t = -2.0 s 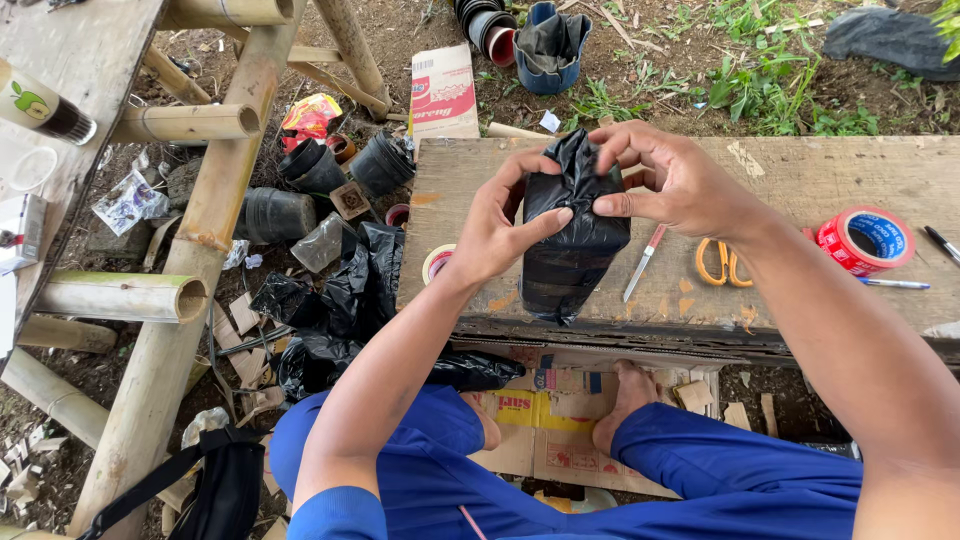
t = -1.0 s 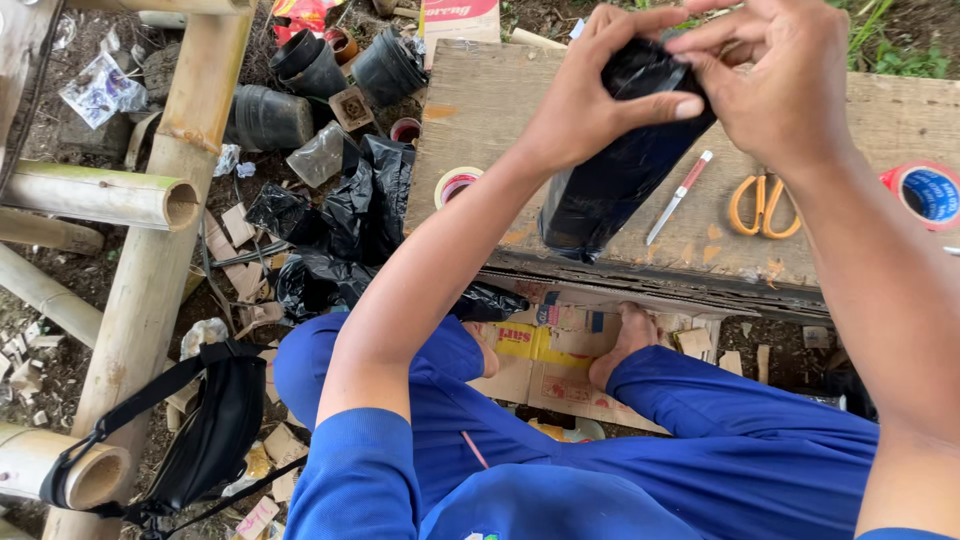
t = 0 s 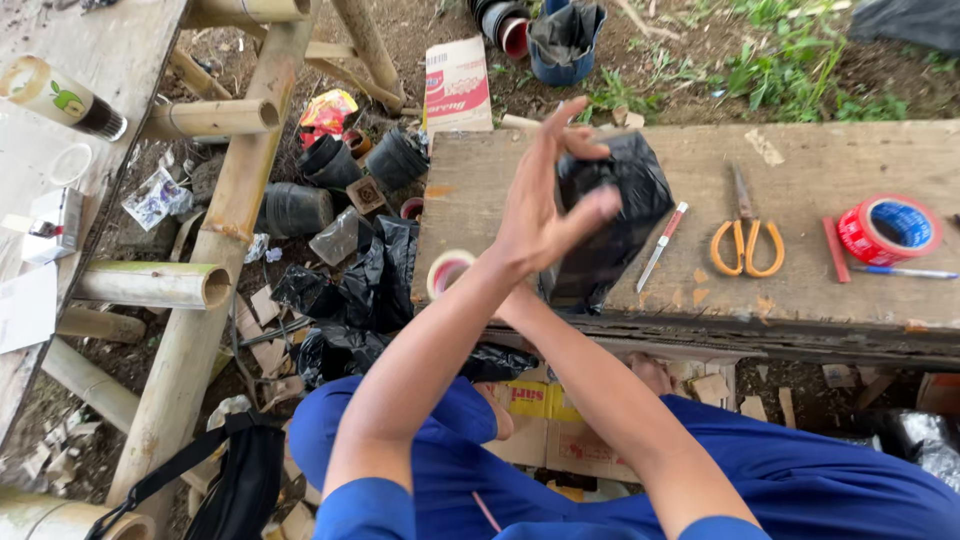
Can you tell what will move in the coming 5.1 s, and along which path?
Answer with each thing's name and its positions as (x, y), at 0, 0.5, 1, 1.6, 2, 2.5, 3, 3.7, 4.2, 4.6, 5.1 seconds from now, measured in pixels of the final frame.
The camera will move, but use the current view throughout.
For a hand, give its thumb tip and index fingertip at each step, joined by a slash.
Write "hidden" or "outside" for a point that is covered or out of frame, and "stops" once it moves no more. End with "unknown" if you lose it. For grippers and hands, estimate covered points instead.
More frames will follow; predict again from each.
long box wrapped in black plastic: (615, 225) (591, 244) (576, 240) (576, 240) (576, 240) (576, 240) (577, 231) (653, 263) (651, 274) (620, 249) (595, 230)
roll of clear packing tape: (453, 278) (608, 167) (560, 106) (578, 125) (581, 128) (576, 157) (579, 136) (649, 145) (696, 177) (777, 200) (717, 204)
left hand: (614, 199)/(577, 103) (625, 230)/(578, 156) (598, 247)/(552, 191) (580, 46)/(561, 58) (568, 104)/(576, 117) (551, 161)/(563, 169) (550, 164)/(528, 136) (675, 207)/(531, 108) (633, 200)/(537, 106) (618, 210)/(657, 145) (603, 223)/(620, 185)
right hand: (466, 301)/(476, 302) (649, 230)/(691, 124) (580, 140)/(623, 70) (574, 146)/(612, 81) (581, 145)/(623, 111) (606, 148)/(633, 137) (619, 154)/(637, 133) (670, 110)/(620, 134) (637, 117)/(633, 155) (717, 150)/(708, 192) (721, 172)/(714, 208)

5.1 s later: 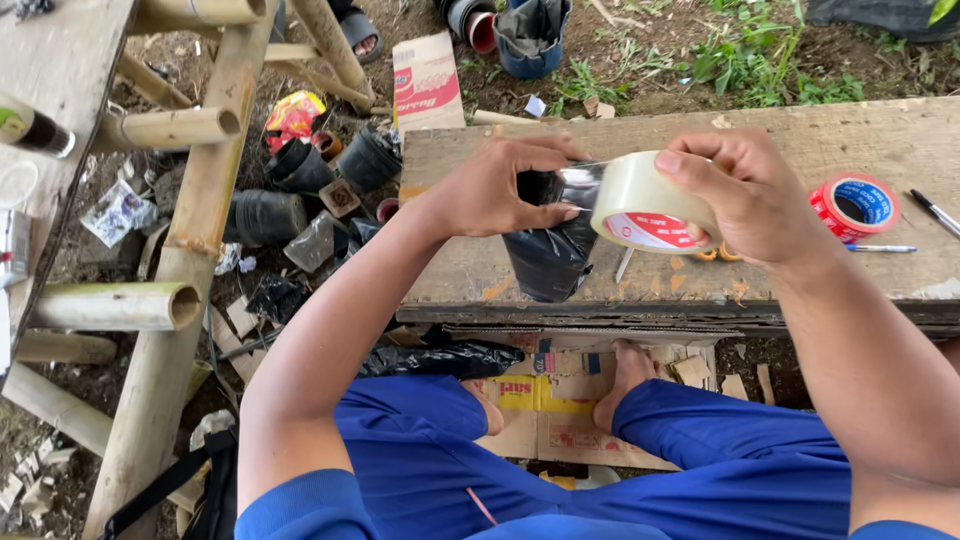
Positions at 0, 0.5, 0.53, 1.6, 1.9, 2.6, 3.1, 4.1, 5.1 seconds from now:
long box wrapped in black plastic: (554, 233) (557, 223) (557, 224) (434, 250) (432, 253) (460, 258) (476, 276) (469, 268) (443, 257)
roll of clear packing tape: (655, 204) (651, 233) (649, 238) (363, 233) (368, 245) (439, 261) (439, 262) (589, 266) (580, 278)
left hand: (563, 223)/(577, 184) (563, 239)/(575, 174) (563, 236)/(575, 172) (370, 280)/(329, 215) (374, 277)/(336, 227) (377, 269)/(377, 237) (369, 240)/(371, 246) (375, 239)/(370, 244) (548, 325)/(543, 243)
right hand: (671, 166)/(668, 201) (666, 201)/(666, 225) (664, 200)/(663, 223) (535, 231)/(525, 213) (524, 226)/(529, 207) (439, 294)/(452, 256) (449, 292)/(454, 260) (580, 257)/(590, 264) (581, 260)/(591, 273)

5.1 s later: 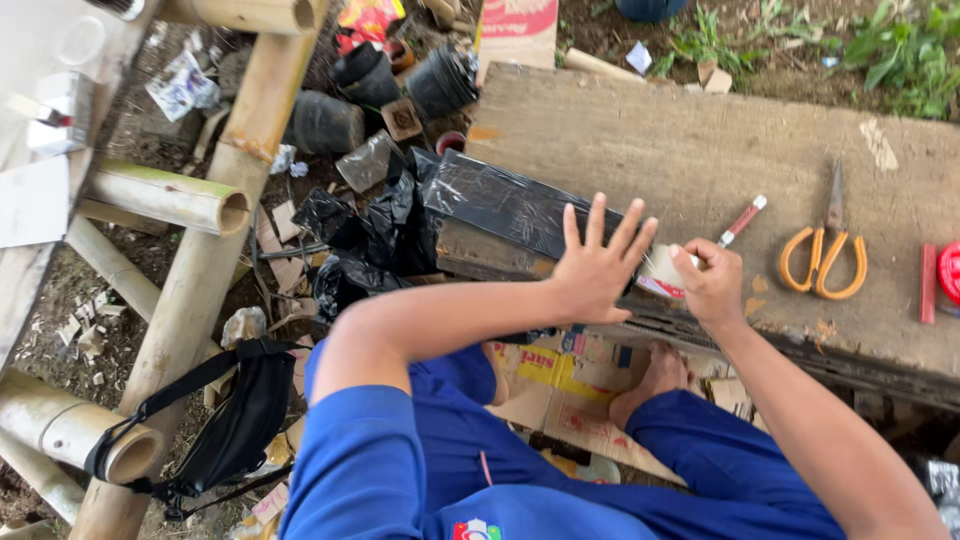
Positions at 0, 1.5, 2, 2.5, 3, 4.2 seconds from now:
long box wrapped in black plastic: (528, 213) (525, 163) (530, 178) (536, 162) (489, 200) (429, 196)
roll of clear packing tape: (666, 272) (513, 50) (526, 45) (649, 122) (592, 185) (562, 186)
left hand: (619, 313)/(642, 225) (570, 181)/(417, 34) (543, 129)/(471, 15) (575, 142)/outside (510, 214)/(539, 146) (489, 228)/(496, 146)
right hand: (675, 252)/(681, 268) outside/(523, 27) outside (673, 74)/(640, 106) (609, 148)/(598, 192) (594, 173)/(573, 172)

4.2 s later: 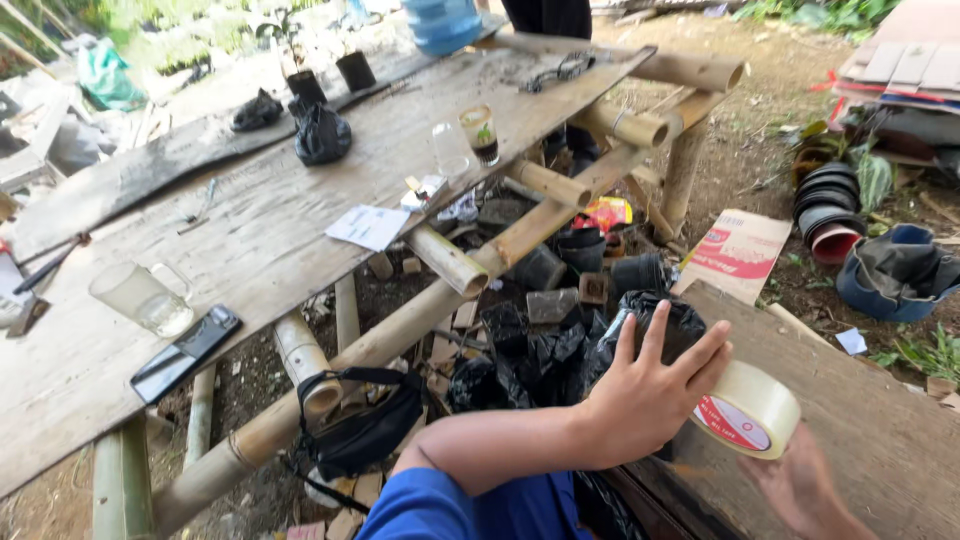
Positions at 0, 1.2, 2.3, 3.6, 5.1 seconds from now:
long box wrapped in black plastic: (648, 353) (776, 457) (728, 331) (750, 427) (762, 441)
roll of clear packing tape: (741, 409) (726, 338) (678, 269) (689, 352) (691, 365)
left hand: (684, 399)/(722, 345) (703, 364)/(713, 309) (687, 315)/(704, 257) (666, 373)/(674, 326) (670, 380)/(673, 345)
right hand: (782, 415)/(756, 404) (915, 453)/(859, 460) (789, 321)/(838, 305) (875, 453)/(883, 448) (871, 470)/(929, 471)

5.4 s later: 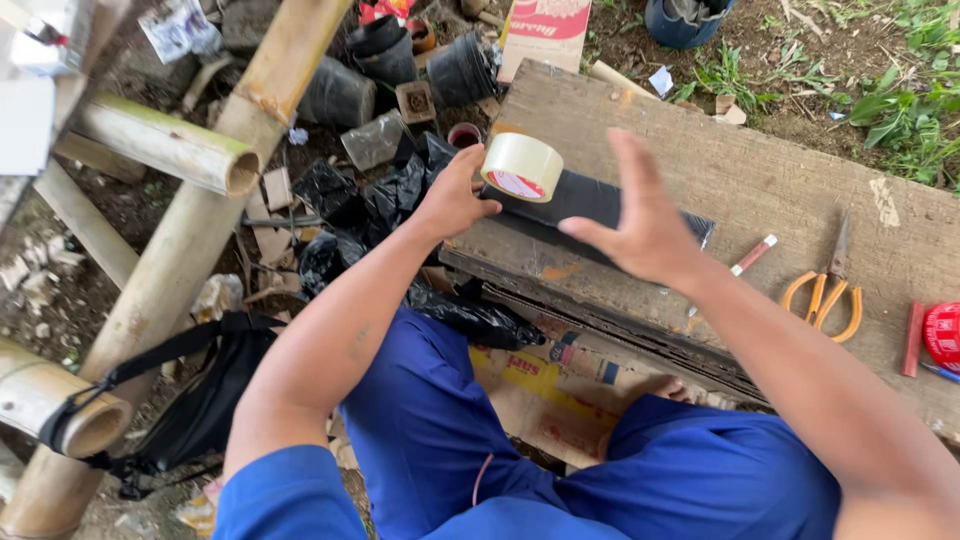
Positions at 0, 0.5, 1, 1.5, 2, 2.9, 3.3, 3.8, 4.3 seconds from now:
long box wrapped in black plastic: (591, 210) (589, 242) (580, 243) (584, 235) (595, 248) (602, 238) (618, 241) (620, 246) (623, 248)
roll of clear packing tape: (521, 166) (523, 187) (593, 218) (603, 222) (610, 225) (682, 255) (778, 283) (783, 296) (769, 302)
left hand: (498, 211)/(489, 151) (495, 232)/(509, 166) (500, 175)/(502, 165) (495, 154)/(499, 176) (516, 160)/(516, 174) (533, 179)/(531, 178) (550, 184)/(543, 184) (554, 186)/(546, 186) (565, 190)/(555, 162)
right hand: (576, 227)/(620, 138) (543, 224)/(547, 185) (601, 254)/(613, 213) (612, 257)/(623, 224) (618, 258)/(627, 224) (691, 286)/(695, 253) (775, 280)/(776, 280) (782, 290)/(778, 291) (765, 287)/(762, 306)

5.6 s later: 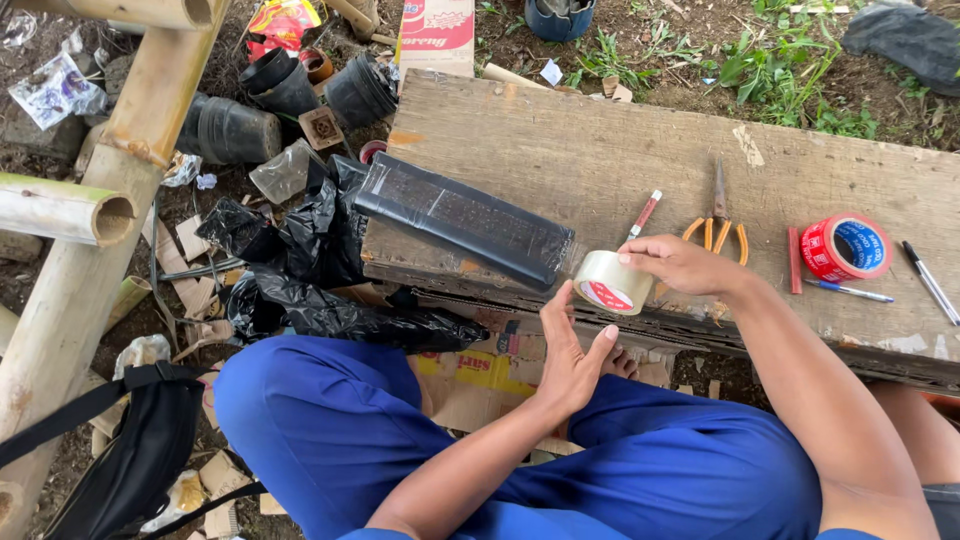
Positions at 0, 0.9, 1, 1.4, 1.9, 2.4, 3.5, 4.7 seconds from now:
roll of clear packing tape: (614, 282) (610, 287) (608, 292) (606, 293) (606, 289) (605, 292) (593, 339) (342, 310)
slim knife with red and white handle: (639, 225) (639, 225) (644, 245) (621, 192) (500, 223) (521, 246) (648, 239) (648, 239)
left hand: (613, 323)/(573, 275) (615, 295)/(585, 269) (616, 295)/(577, 265) (613, 297)/(546, 255) (610, 295)/(538, 253) (605, 292)/(537, 253) (611, 331)/(586, 296) (353, 336)/(380, 260)
right hand: (622, 259)/(611, 266) (645, 188)/(682, 177) (646, 198)/(684, 180) (650, 169)/(657, 153) (583, 230)/(582, 224) (560, 256)/(559, 246) (614, 200)/(623, 204) (516, 272)/(531, 176)

